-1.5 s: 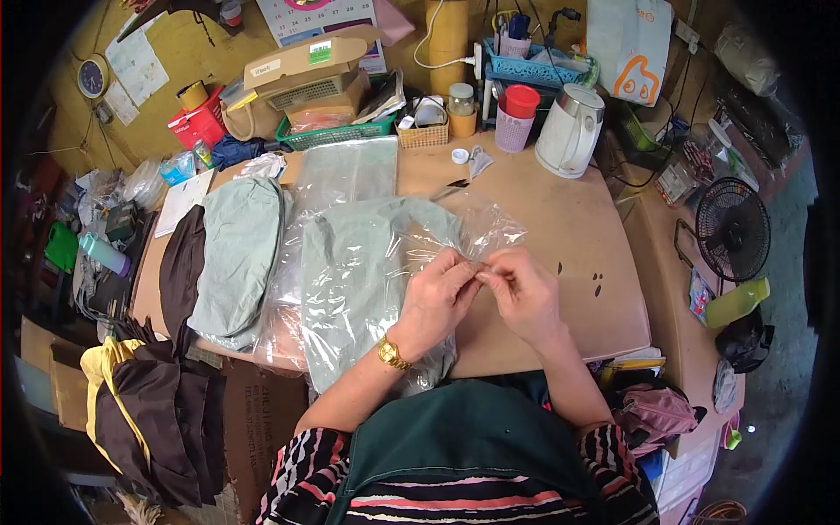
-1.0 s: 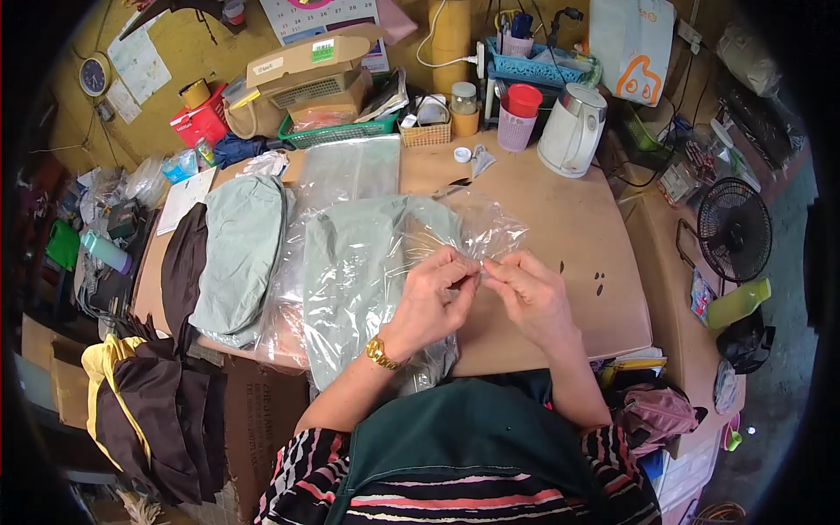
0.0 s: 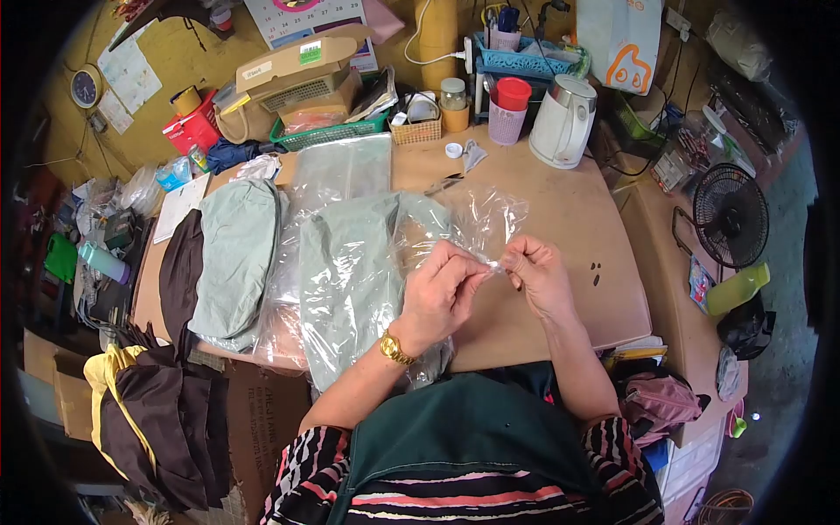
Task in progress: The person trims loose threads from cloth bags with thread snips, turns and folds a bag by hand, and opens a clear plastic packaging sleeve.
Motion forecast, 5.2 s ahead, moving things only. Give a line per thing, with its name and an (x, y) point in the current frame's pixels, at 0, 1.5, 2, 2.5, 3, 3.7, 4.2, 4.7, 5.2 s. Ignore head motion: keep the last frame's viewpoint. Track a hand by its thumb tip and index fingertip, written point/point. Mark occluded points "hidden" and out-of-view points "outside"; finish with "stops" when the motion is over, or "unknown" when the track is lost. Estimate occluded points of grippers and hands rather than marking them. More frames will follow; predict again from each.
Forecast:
mint cloth bag in clear plastic sleeve: (370, 283) (391, 273) (530, 186) (508, 273) (491, 274) (493, 276) (489, 276) (512, 279) (533, 268)
left hand: (482, 272)/(480, 270) (463, 291)/(443, 251) (383, 73)/(391, 64) (389, 274)/(382, 265) (354, 236)/(345, 227) (351, 302)/(349, 301) (381, 303)/(369, 268) (242, 251)/(234, 246) (220, 272)/(217, 274)
right hand: (502, 251)/(503, 261) (521, 278)/(535, 245) (589, 244)/(570, 231) (543, 219)/(552, 200) (495, 227)/(504, 202) (501, 225)/(511, 200) (504, 237)/(508, 207) (573, 271)/(587, 255) (602, 229)/(598, 200)

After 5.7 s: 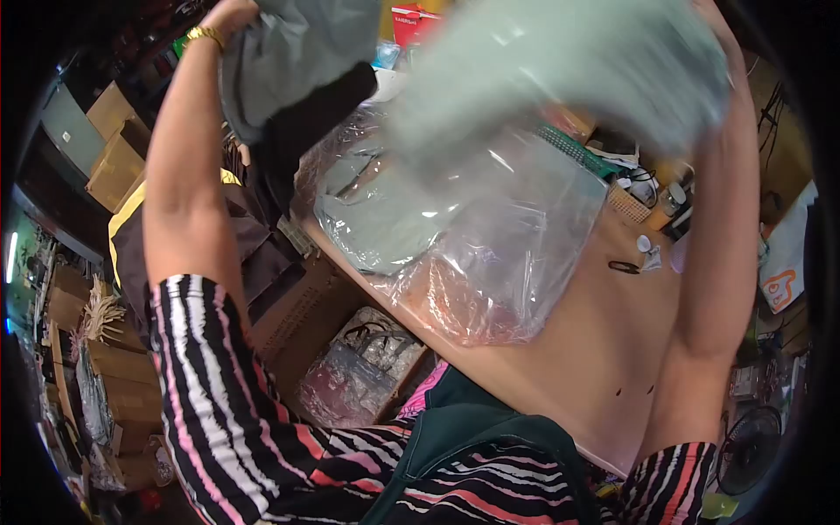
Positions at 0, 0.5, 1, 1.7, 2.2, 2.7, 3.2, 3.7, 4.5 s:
mint cloth bag in clear plastic sleeve: (551, 72) (406, 183) hidden hidden hidden hidden hidden hidden hidden
stack of mint and brown cloth bags: (299, 66) (318, 44) (391, 153) (420, 181) stops
mint cloth bag with brown lining pulled out: hidden hidden (402, 165) (402, 124) (598, 370) (592, 366) (602, 362) (592, 361) (598, 367)
black thread snips: (623, 266) (623, 266) (623, 266) (627, 286) (696, 355) (668, 376) (674, 352) (657, 338) (624, 365)
left hand: (260, 14)/(263, 12) (315, 39)/(307, 35) (429, 203)/(439, 175) (423, 82)/(404, 96) (561, 384)/(576, 350) (633, 362)/(638, 350) (605, 428)/(604, 425) (494, 371)/(500, 365) (504, 379)/(489, 375)
right hand: (607, 27)/(592, 13) (425, 208)/(447, 196) (443, 197)/(437, 182) (619, 302)/(622, 294) (696, 357)/(693, 355) (667, 366)/(657, 372) (672, 342)/(662, 348) (655, 337)/(651, 340) (624, 364)/(626, 365)

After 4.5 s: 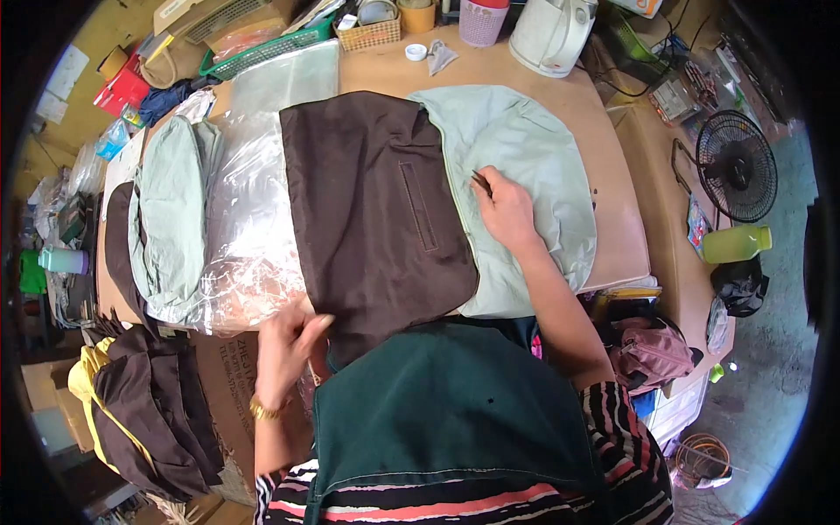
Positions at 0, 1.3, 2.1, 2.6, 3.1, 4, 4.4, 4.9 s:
mint cloth bag with brown lining pulled out: (446, 210) (400, 208) (399, 209) (400, 210) (407, 197) (418, 196) (422, 200) (435, 208)
black thread snips: (482, 182) (454, 244) (447, 253) (458, 235) (481, 207) (483, 243) (490, 252) (510, 252)
left hand: (328, 318)/(318, 323) (430, 259)/(420, 260) (425, 262)/(416, 264) (388, 244)/(391, 252) (448, 266)/(426, 247) (452, 251)/(437, 252) (440, 215)/(435, 195) (226, 223)/(237, 225)
right hand: (475, 183)/(482, 181) (455, 257)/(458, 239) (449, 265)/(455, 250) (451, 243)/(459, 229) (462, 211)/(470, 204) (467, 249)/(473, 241) (473, 262)/(480, 253) (496, 261)/(498, 257)

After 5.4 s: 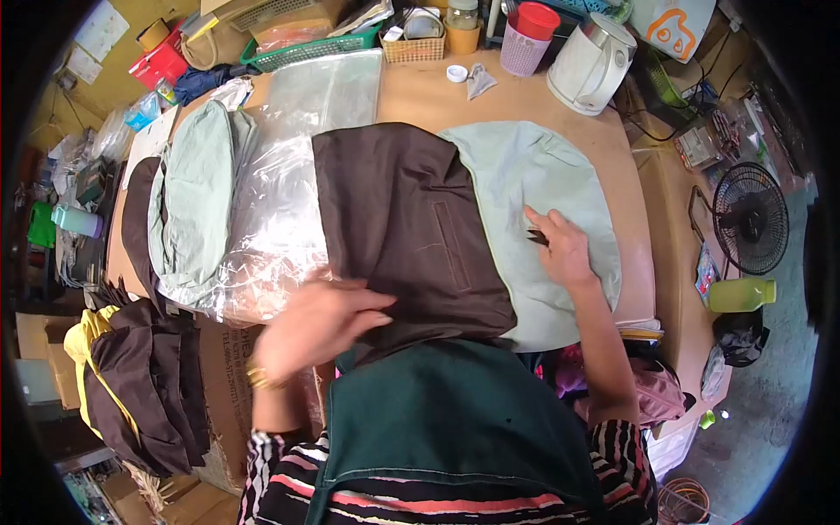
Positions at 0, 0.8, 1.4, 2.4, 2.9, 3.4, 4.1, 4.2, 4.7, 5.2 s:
mint cloth bag with brown lining pulled out: (475, 236) (472, 234) (474, 231) (439, 264) (456, 264) (458, 272) (463, 295) (463, 294) (464, 294) (471, 264)
black thread snips: (538, 238) (470, 233) (369, 106) (389, 167) (450, 162) (407, 165) (382, 162) (407, 153) (381, 172) (492, 140)
left hand: (381, 323)/(377, 304) outside/(103, 501) (273, 230)/(252, 201) (317, 166)/(324, 166) (308, 170)/(319, 158) (333, 161)/(351, 165) (360, 169)/(376, 174) (350, 166)/(371, 172) (347, 159)/(371, 163) (232, 168)/(245, 159)
right hand: (546, 238)/(533, 212) (455, 236)/(469, 233) (351, 121)/(365, 98) (343, 175)/(358, 170) (399, 158)/(413, 165) (412, 183)/(416, 137) (403, 184)/(410, 173) (406, 174)/(423, 160) (404, 184)/(421, 198) (437, 137)/(460, 156)

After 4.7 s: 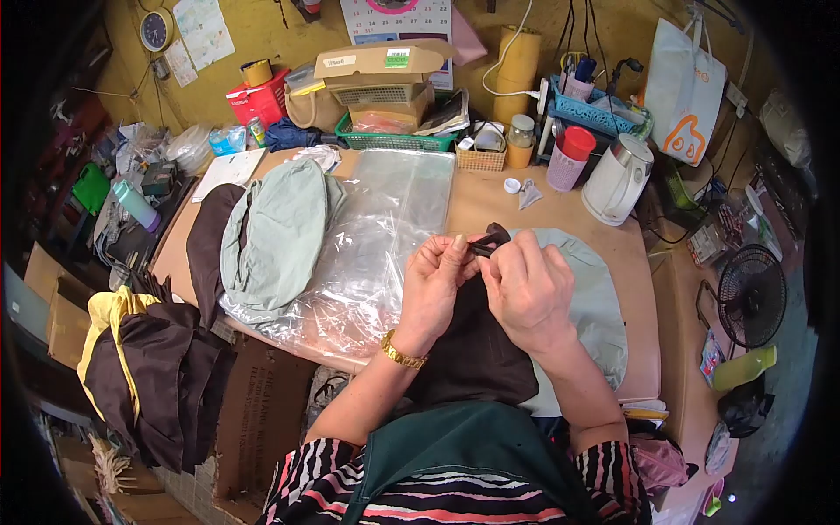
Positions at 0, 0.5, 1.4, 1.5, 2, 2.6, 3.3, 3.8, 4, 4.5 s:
mint cloth bag with brown lining pulled out: (516, 339) (517, 327) (515, 330) (517, 329) (511, 320) (498, 316) (528, 324) (505, 333) (500, 332) (500, 322)
black thread snips: (483, 249) (542, 241) (532, 251) (538, 246) (538, 225) (548, 211) (548, 279) (443, 272) (437, 276) (483, 253)
left hand: (455, 238)/(468, 245) (353, 222)/(361, 219) (473, 240)/(472, 249) (440, 224)/(444, 242) (431, 281)/(425, 283) (360, 243)/(366, 246) (423, 286)/(410, 289) (396, 266)/(410, 276) stops
right hand: (493, 260)/(505, 267) (509, 236)/(520, 250) (501, 247)/(513, 261) (505, 242)/(517, 257) (506, 218)/(514, 234) (518, 203)/(520, 214) (539, 278)/(547, 271) (449, 283)/(450, 260) (445, 283)/(451, 269) (460, 255)/(481, 238)

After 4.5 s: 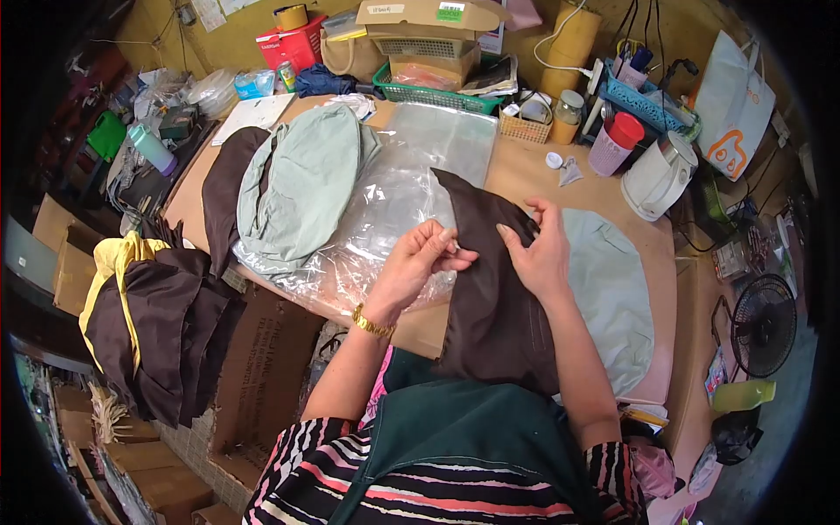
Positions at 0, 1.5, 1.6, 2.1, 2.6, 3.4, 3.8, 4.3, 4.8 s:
mint cloth bag with brown lining pulled out: (538, 302) (553, 310) (555, 309) (555, 309) (558, 304) (561, 315) (555, 305) (562, 302) (550, 299)
black thread snips: (530, 226) (491, 244) (504, 237) (524, 252) (546, 239) (504, 255) (530, 244) (503, 215) (520, 224)
left hand: (445, 229)/(451, 245) (444, 233)/(447, 250) (443, 234)/(446, 251) (450, 238)/(453, 254) (462, 250)/(453, 257) (469, 249)/(476, 263) (431, 223)/(441, 235) (458, 258)/(442, 250) (459, 239)/(462, 251)
right hand: (507, 224)/(530, 209) (495, 255)/(508, 244) (499, 251)/(513, 239) (500, 257)/(499, 241) (541, 242)/(545, 228) (505, 265)/(519, 257) (510, 245)/(522, 221) (489, 215)/(499, 210) (514, 232)/(525, 212)

